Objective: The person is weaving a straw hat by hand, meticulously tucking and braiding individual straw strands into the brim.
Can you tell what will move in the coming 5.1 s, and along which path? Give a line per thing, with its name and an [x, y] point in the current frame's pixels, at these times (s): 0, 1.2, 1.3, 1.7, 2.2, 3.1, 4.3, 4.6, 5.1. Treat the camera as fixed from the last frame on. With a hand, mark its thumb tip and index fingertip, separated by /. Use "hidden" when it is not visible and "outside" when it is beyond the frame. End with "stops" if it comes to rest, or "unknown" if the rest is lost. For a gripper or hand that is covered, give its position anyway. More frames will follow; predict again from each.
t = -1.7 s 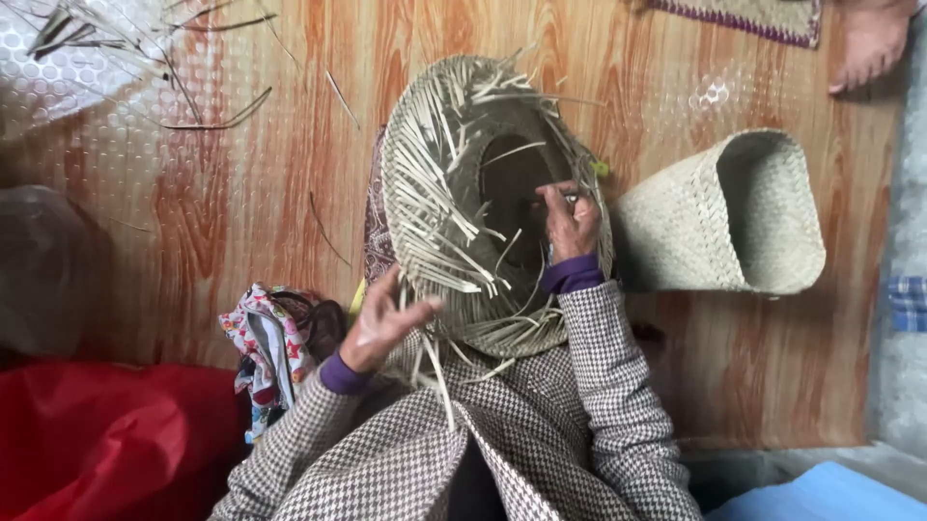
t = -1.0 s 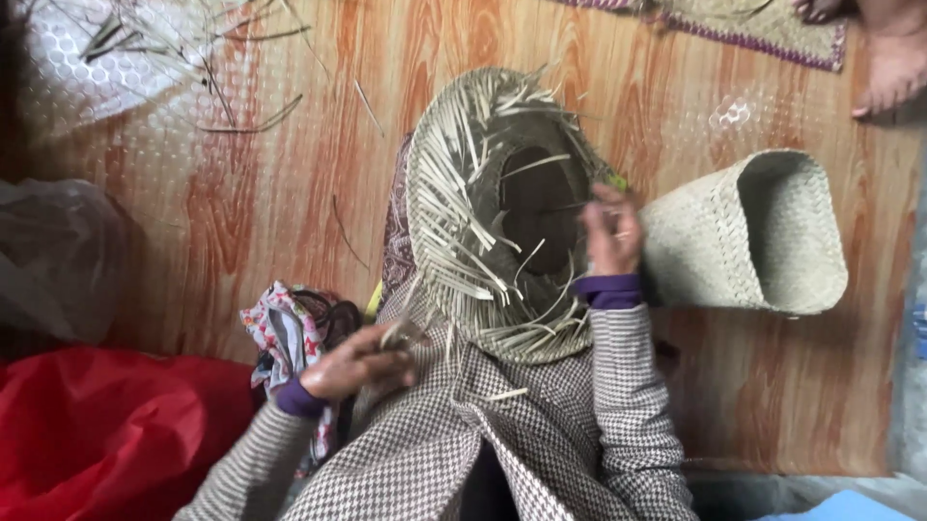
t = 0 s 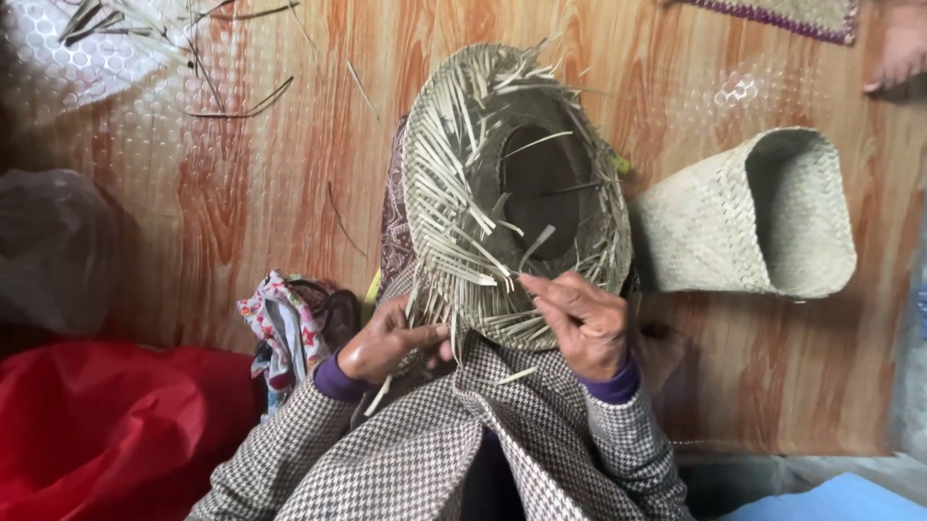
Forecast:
left hand: [449, 330]/[449, 327] [438, 354]/[418, 382] [409, 374]/[390, 401] [327, 248]/[343, 267] [426, 264]/[426, 282] [433, 261]/[430, 285] [437, 256]/[432, 264] [447, 260]/[437, 267] [423, 256]/[423, 254]
right hand: [538, 298]/[525, 284] [544, 288]/[533, 269] [543, 287]/[532, 268] [514, 300]/[497, 283] [473, 297]/[454, 283] [475, 285]/[448, 274] [463, 273]/[444, 270] [455, 273]/[446, 269] [462, 273]/[444, 268]

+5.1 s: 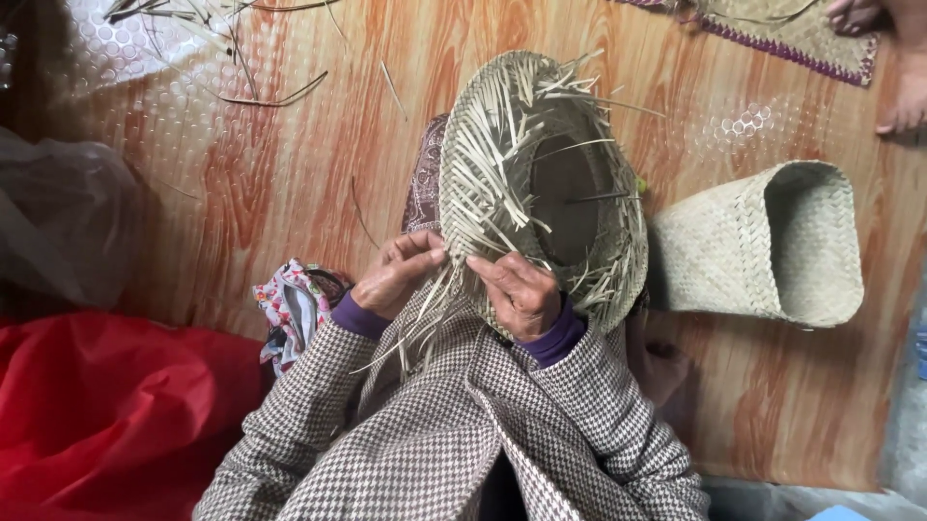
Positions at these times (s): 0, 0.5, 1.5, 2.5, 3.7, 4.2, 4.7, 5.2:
left hand: [447, 251]/[447, 249] [450, 254]/[448, 256] [450, 248]/[448, 264] [454, 245]/[448, 255] [449, 246]/[455, 251] [436, 286]/[436, 286] [443, 255]/[441, 251] [447, 257]/[443, 249]

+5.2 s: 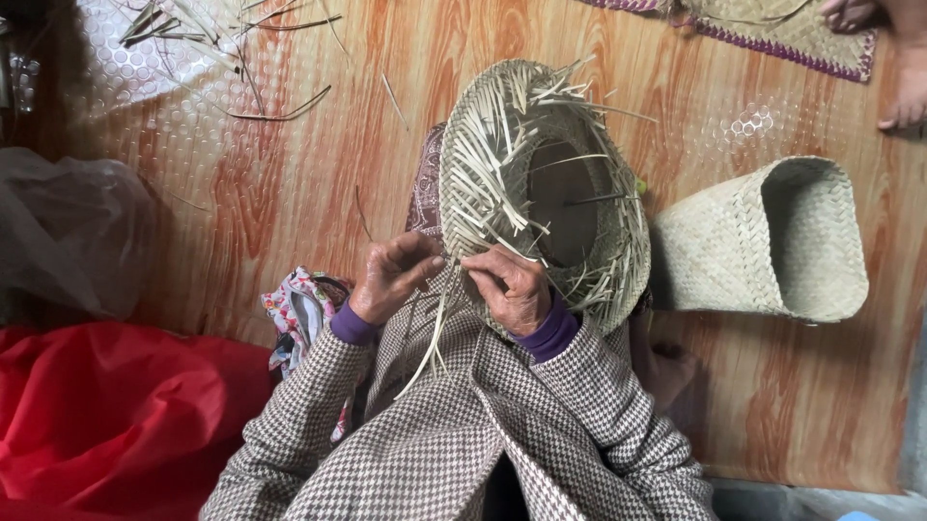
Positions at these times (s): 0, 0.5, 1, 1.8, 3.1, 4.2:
left hand: [446, 262]/[442, 254] [446, 259]/[442, 255] [451, 253]/[449, 253] [432, 215]/[443, 239] [466, 252]/[454, 271] [472, 260]/[461, 275]
right hand: [471, 268]/[462, 265] [472, 269]/[461, 266] [473, 266]/[460, 260] [490, 273]/[465, 260] [582, 313]/[574, 298] [494, 284]/[476, 269]

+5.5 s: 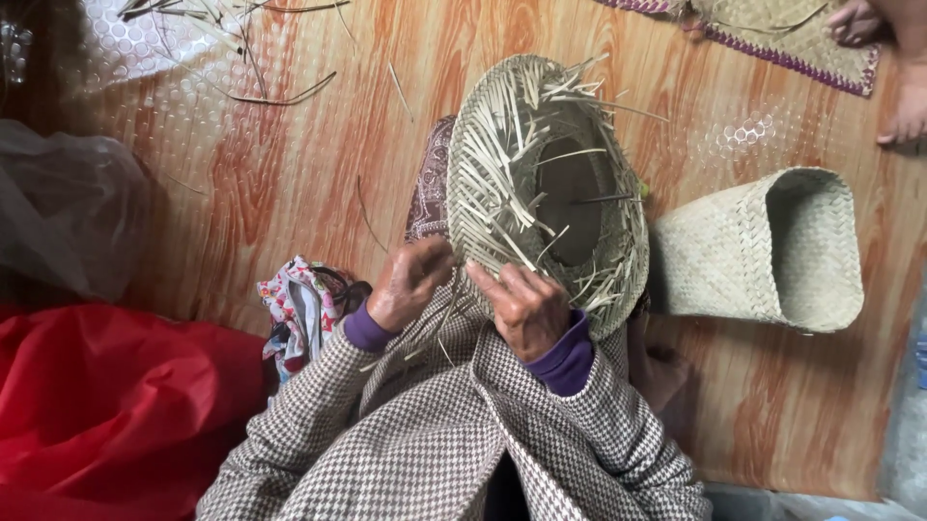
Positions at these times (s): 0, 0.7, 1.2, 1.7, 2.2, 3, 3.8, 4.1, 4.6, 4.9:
left hand: [457, 261]/[455, 261] [465, 264]/[462, 276] [433, 264]/[437, 262] [447, 300]/[450, 299] [453, 275]/[448, 272] [466, 261]/[468, 244] [448, 239]/[438, 230] [468, 259]/[453, 277] [460, 252]/[447, 269] [466, 261]/[455, 281]
right hand: [497, 281]/[473, 267] [482, 274]/[473, 267] [481, 271]/[473, 269] [481, 268]/[472, 266] [481, 271]/[472, 269] [482, 275]/[474, 273] [502, 284]/[481, 273] [510, 290]/[476, 268] [567, 321]/[536, 302] [555, 315]/[530, 299]

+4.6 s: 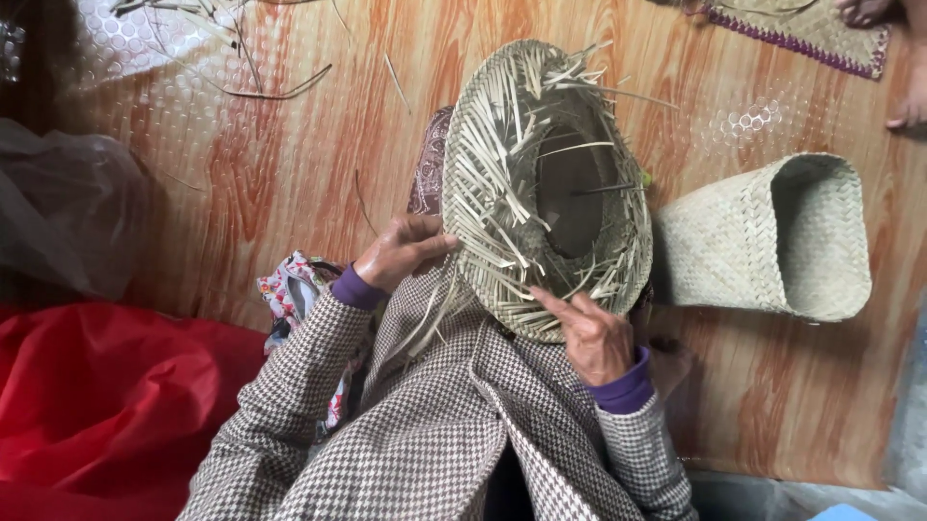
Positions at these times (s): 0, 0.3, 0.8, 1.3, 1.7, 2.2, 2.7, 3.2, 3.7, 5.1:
left hand: [458, 240]/[445, 258] [464, 249]/[453, 269] [483, 266]/[459, 280] [473, 269]/[443, 278] [473, 259]/[466, 271] [461, 254]/[455, 262] [457, 262]/[456, 268] [454, 261]/[449, 277] [454, 258]/[451, 277] [443, 321]/[441, 325]
right hand: [567, 309]/[536, 290] [555, 303]/[529, 287] [528, 291]/[499, 281] [508, 282]/[477, 264] [496, 279]/[474, 268] [496, 268]/[475, 262] [495, 268]/[476, 264] [496, 267]/[474, 262] [494, 272]/[475, 262] [479, 263]/[473, 259]

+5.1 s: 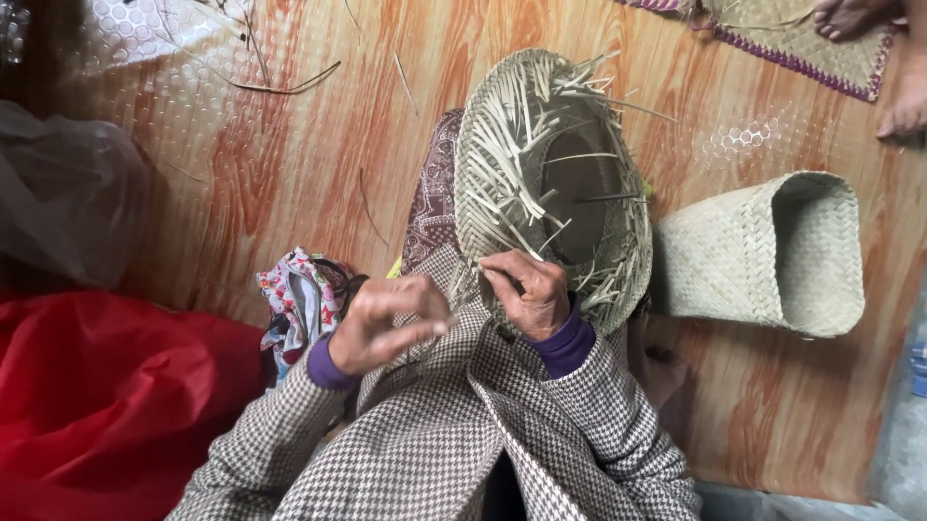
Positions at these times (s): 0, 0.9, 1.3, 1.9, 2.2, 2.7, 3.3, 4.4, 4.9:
left hand: [449, 328]/[446, 331] [462, 263]/[460, 260] [474, 264]/[473, 248] [461, 261]/[457, 252] [461, 263]/[448, 243] [475, 259]/[464, 269] [467, 249]/[455, 265] [475, 256]/[466, 278] [459, 249]/[461, 264]
right hand: [486, 269]/[480, 265] [489, 270]/[483, 268] [490, 273]/[482, 270] [489, 267]/[488, 261] [494, 272]/[483, 265] [509, 279]/[483, 266] [582, 317]/[546, 300] [515, 291]/[491, 274] [532, 289]/[508, 276]

